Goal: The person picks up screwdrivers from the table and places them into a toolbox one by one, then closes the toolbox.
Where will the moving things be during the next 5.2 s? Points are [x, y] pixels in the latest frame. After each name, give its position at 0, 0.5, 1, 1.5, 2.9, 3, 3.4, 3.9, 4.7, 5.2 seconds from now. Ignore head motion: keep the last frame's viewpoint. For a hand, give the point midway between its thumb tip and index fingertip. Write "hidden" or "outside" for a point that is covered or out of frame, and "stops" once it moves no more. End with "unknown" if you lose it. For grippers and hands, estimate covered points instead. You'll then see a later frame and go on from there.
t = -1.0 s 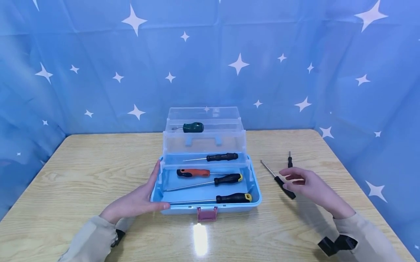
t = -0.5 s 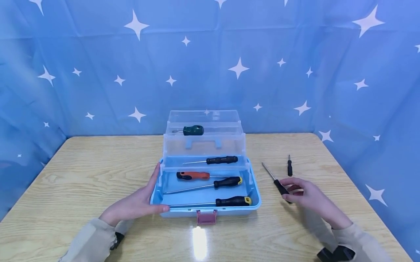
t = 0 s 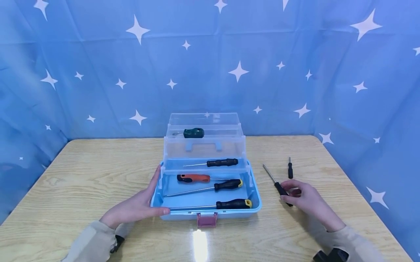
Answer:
medium black-handled screwdriver: [279, 186] [279, 186] [281, 181] [282, 177] [279, 174] [279, 175] [279, 175] [272, 173] [261, 167] [251, 164]
right hand: [286, 192] [287, 192] [290, 188] [293, 185] [291, 180] [291, 181] [291, 182] [285, 179] [273, 173] [264, 168]

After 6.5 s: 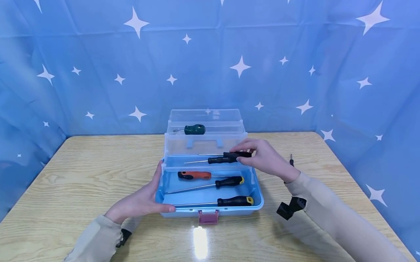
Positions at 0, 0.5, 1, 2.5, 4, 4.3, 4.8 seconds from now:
medium black-handled screwdriver: [226, 154] [219, 152] [217, 153] [209, 143] stops
right hand: [239, 155] [232, 153] [230, 152] [269, 150] [290, 157] [292, 159] [297, 160]

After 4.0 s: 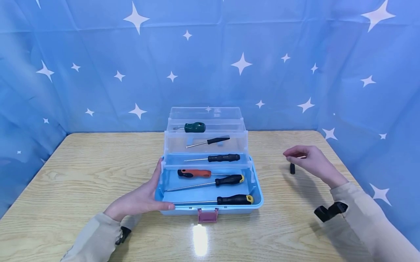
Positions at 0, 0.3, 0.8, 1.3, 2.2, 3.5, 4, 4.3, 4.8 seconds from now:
small black screwdriver: [292, 166] [292, 166] [292, 165] [292, 164] [283, 160] [261, 135] [251, 131] [241, 127] [228, 129]
right hand: [291, 156] [293, 158] [298, 159] [298, 165] [292, 164] [272, 139] [262, 134] [253, 129] [241, 126]

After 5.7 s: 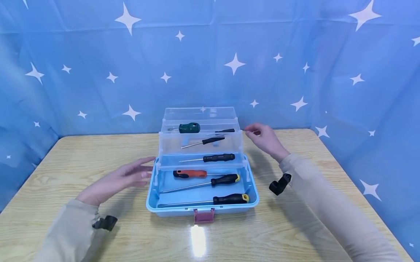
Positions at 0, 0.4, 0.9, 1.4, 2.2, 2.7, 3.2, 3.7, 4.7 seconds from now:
blue toolbox with clear lid: [202, 167] [202, 167] [202, 167] [202, 167] [203, 157] [204, 156] [204, 159] [209, 157] [209, 153]
left hand: [157, 165] [158, 149] [164, 144] [164, 144] [162, 133] [163, 133] [160, 141] [167, 142] [171, 150]
right hand: [251, 131] [249, 137] [244, 136] [244, 134] [252, 127] [255, 129] [255, 130] [259, 133] [257, 146]

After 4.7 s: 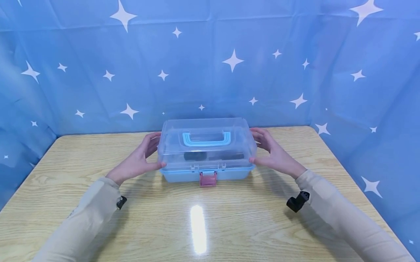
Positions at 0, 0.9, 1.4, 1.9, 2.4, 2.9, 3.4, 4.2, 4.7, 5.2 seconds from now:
left hand: [169, 149] [170, 145] [176, 139] stops
right hand: [256, 144] [257, 154] [237, 187] [222, 194] [220, 175] [219, 174] [217, 173] [217, 178] stops

